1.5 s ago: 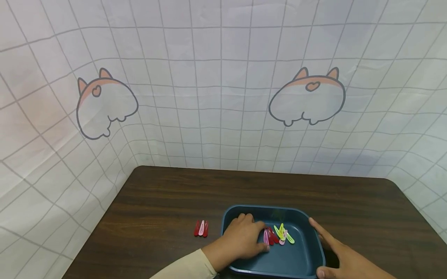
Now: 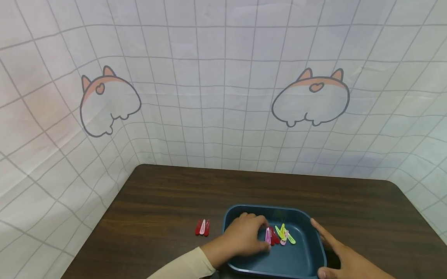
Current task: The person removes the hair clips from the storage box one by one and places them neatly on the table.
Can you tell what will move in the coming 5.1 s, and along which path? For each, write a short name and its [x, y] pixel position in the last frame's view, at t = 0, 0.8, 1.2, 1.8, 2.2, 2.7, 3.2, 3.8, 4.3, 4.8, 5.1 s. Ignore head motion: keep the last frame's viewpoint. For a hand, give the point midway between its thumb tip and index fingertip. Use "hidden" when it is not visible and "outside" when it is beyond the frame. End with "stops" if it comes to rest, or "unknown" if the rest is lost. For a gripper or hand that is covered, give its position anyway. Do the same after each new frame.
pink hair clip: [268, 236] [260, 223] [249, 219] [231, 215] [223, 218] [212, 219] [204, 221] [196, 222] [196, 224] stops
left hand: [267, 234] [260, 220] [249, 216] [231, 212] [224, 214] [214, 216] [206, 217] [199, 217] stops

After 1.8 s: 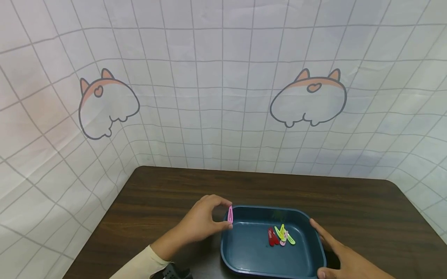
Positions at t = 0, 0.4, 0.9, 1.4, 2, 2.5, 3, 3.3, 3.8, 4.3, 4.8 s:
pink hair clip: [230, 215] [223, 218] [212, 220] [204, 221] [196, 223] [195, 225] [195, 227] stops
left hand: [231, 212] [224, 214] [213, 216] [206, 217] [198, 218] [197, 222] [197, 223] [198, 221] [210, 215] [225, 217] [237, 220]

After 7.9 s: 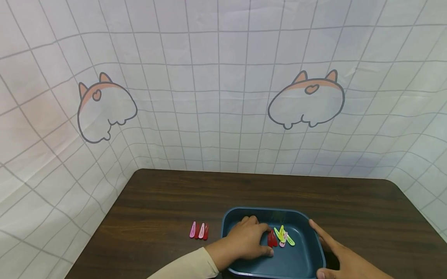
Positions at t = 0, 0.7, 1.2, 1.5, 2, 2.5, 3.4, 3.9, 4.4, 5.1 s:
red hair clip: [270, 239] [269, 245] [269, 246] [268, 243] [267, 239] [261, 233] [243, 222] [233, 218] [222, 217] [211, 221]
left hand: [271, 238] [269, 242] [269, 243] [269, 241] [267, 235] [261, 229] [245, 219] [235, 215] [223, 213] [212, 218]

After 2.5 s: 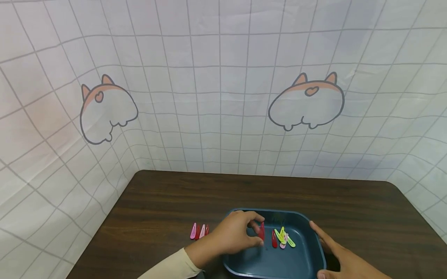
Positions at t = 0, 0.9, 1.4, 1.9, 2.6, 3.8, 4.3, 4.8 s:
red hair clip: [262, 232] [244, 220] [234, 217] [223, 215] [212, 220] [195, 228] [191, 229] [189, 231]
left hand: [262, 228] [246, 218] [235, 214] [224, 212] [213, 217] [197, 223] [193, 224] [192, 226]

